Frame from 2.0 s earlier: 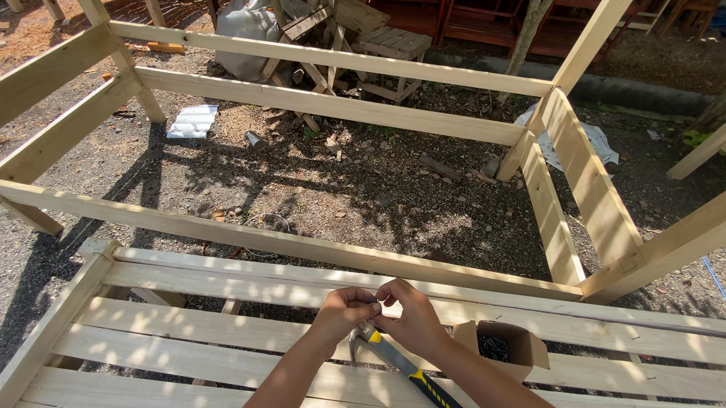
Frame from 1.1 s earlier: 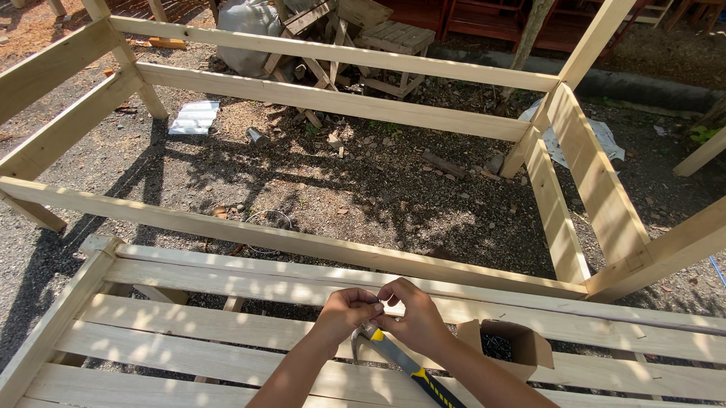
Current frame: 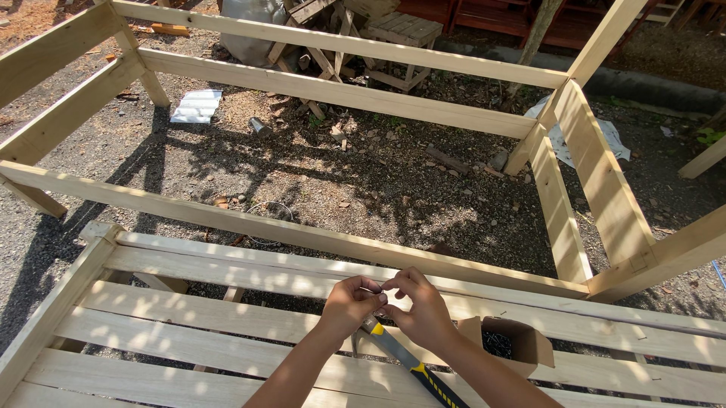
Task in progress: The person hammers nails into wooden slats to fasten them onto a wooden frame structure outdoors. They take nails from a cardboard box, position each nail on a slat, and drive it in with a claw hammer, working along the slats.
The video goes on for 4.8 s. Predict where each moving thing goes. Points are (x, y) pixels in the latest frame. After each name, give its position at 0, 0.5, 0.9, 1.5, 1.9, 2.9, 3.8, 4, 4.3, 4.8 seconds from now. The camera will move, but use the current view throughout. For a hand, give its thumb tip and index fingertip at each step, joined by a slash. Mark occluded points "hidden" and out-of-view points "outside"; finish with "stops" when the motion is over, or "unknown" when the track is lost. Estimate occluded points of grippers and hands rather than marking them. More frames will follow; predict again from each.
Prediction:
small steel nail: (378, 291) (378, 294) (350, 278) (352, 299) (353, 301) (341, 311) (339, 318) (338, 319) (334, 309) (358, 298)
left hand: (383, 298)/(380, 294) (382, 299)/(379, 296) (356, 280)/(357, 273) (352, 299)/(354, 296) (354, 302)/(355, 291) (346, 308)/(346, 306) (342, 317)/(340, 319) (336, 315)/(336, 321) (336, 307)/(334, 310) (361, 296)/(358, 294)
right hand: (381, 312)/(383, 288) (379, 315)/(384, 291) (389, 303)/(395, 287) (405, 300)/(405, 296) (398, 308)/(398, 306) (394, 363)/(394, 343) (382, 364)/(388, 339) (385, 361)/(390, 341) (395, 369)/(398, 354) (394, 372)/(397, 361)

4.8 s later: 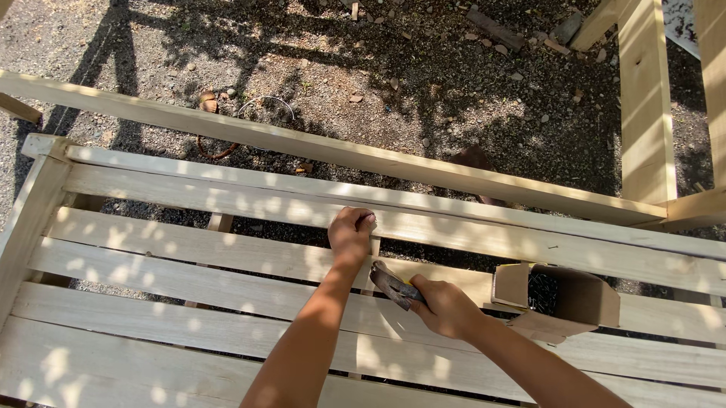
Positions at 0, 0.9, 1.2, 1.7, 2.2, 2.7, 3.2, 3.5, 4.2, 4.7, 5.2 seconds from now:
claw hammer with yellow, grey and black handle: (440, 312) (442, 315) (442, 298) (429, 279) (421, 278) (431, 297) (422, 287) (420, 294) (414, 324) outside outside
left hand: (373, 216)/(369, 213) (373, 215)/(371, 218) (378, 220)/(373, 217) (377, 220)/(373, 218) (378, 220)/(375, 215) (381, 221)/(377, 214) (379, 222)/(374, 215) (375, 222)/(373, 214) (332, 240)/(336, 227) (341, 242)/(346, 224) (336, 201)/(345, 179)
right hand: (410, 305)/(414, 293) (409, 305)/(414, 295) (414, 280)/(420, 277) (400, 244)/(409, 247) (396, 236)/(406, 239) (416, 230)/(418, 245) (397, 234)/(407, 243) (395, 236)/(404, 244) (393, 301)/(405, 287) (391, 256)/(397, 240) (409, 189)/(413, 158)

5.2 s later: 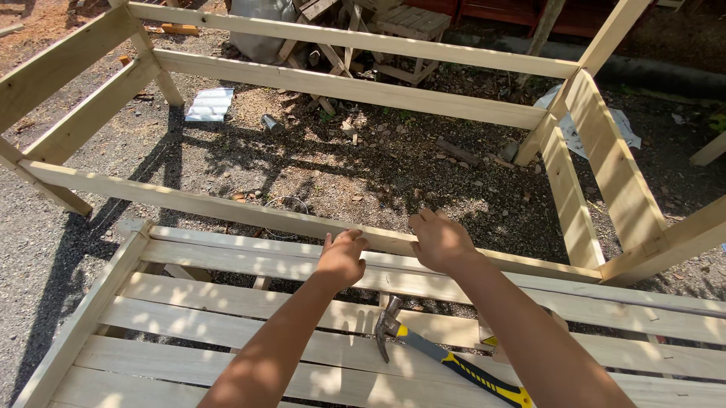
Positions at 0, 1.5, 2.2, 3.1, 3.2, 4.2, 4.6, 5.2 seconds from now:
left hand: (361, 263)/(367, 248) (362, 283)/(362, 254) (359, 279)/(359, 255) unknown
right hand: (415, 248)/(416, 228) (424, 287)/(413, 250) (429, 295)/(416, 259) (432, 292)/(417, 261) (433, 294)/(418, 264) (432, 296)/(419, 269) (452, 295)/(440, 266) (451, 299)/(444, 276)

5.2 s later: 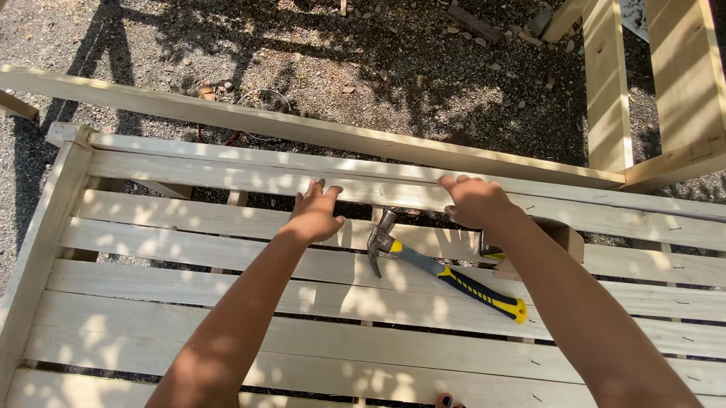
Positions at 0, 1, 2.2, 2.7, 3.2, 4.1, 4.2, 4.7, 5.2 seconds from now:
left hand: (342, 220)/(339, 189) (345, 210)/(336, 175) (350, 220)/(346, 185) (353, 245)/(342, 223) (365, 228)/(352, 203) (361, 199)/(340, 171) (347, 194)/(332, 166) (340, 213)/(326, 189) (355, 207)/(343, 176)
right hand: (450, 212)/(444, 186) (394, 211)/(409, 164) (393, 209)/(410, 165) (403, 217)/(424, 197) (410, 218)/(429, 191) (402, 197)/(428, 178) (380, 192)/(405, 174) (372, 220)/(391, 204) (388, 205)/(406, 175)

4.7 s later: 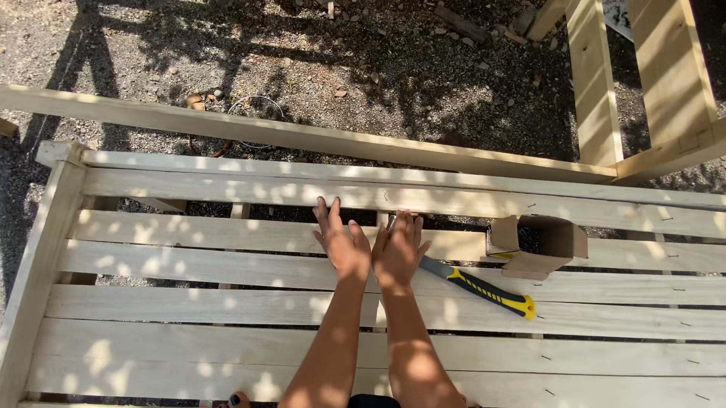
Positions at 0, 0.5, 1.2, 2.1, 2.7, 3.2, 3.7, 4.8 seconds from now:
claw hammer with yellow, grey and black handle: (446, 271) (446, 271) (446, 271) (446, 271) (446, 270) (435, 238) (438, 234) (440, 251)
left hand: (352, 225)/(336, 201) (364, 216)/(351, 186) (372, 194)/(367, 171) (369, 197)/(364, 172) (369, 194)/(367, 170) stops
right hand: (384, 230)/(402, 213) (399, 214)/(416, 183) (386, 218)/(410, 171) (399, 213)/(416, 175) (427, 267)/(434, 259) (420, 226)/(429, 230) (426, 222)/(433, 225) (424, 240)/(432, 244)

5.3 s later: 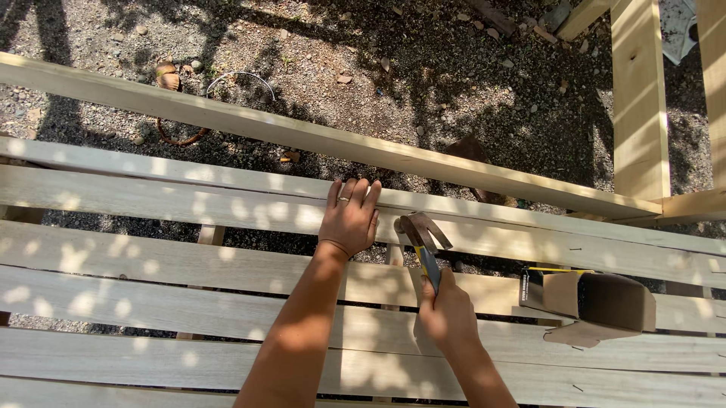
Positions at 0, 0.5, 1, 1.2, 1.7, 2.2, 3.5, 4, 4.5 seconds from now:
claw hammer with yellow, grey and black handle: (441, 297) (448, 293) (461, 295) (565, 309) outside (628, 383) (618, 392) (620, 366) (657, 358)
left hand: (377, 211)/(376, 181) (377, 211)/(377, 182) (373, 208)/(372, 179) (371, 208)/(368, 175) (461, 251)/(473, 214) (486, 259)/(504, 217) (502, 273)/(502, 215) (503, 274)/(509, 220) (504, 275)/(509, 221)
right hand: (425, 275)/(436, 281) (429, 271)/(440, 280) (433, 257)/(444, 269) (506, 265)/(520, 287) (584, 375)/(584, 371) (615, 350)/(600, 352) (594, 344)/(577, 361) (596, 330)/(592, 329) (635, 328)/(626, 337)

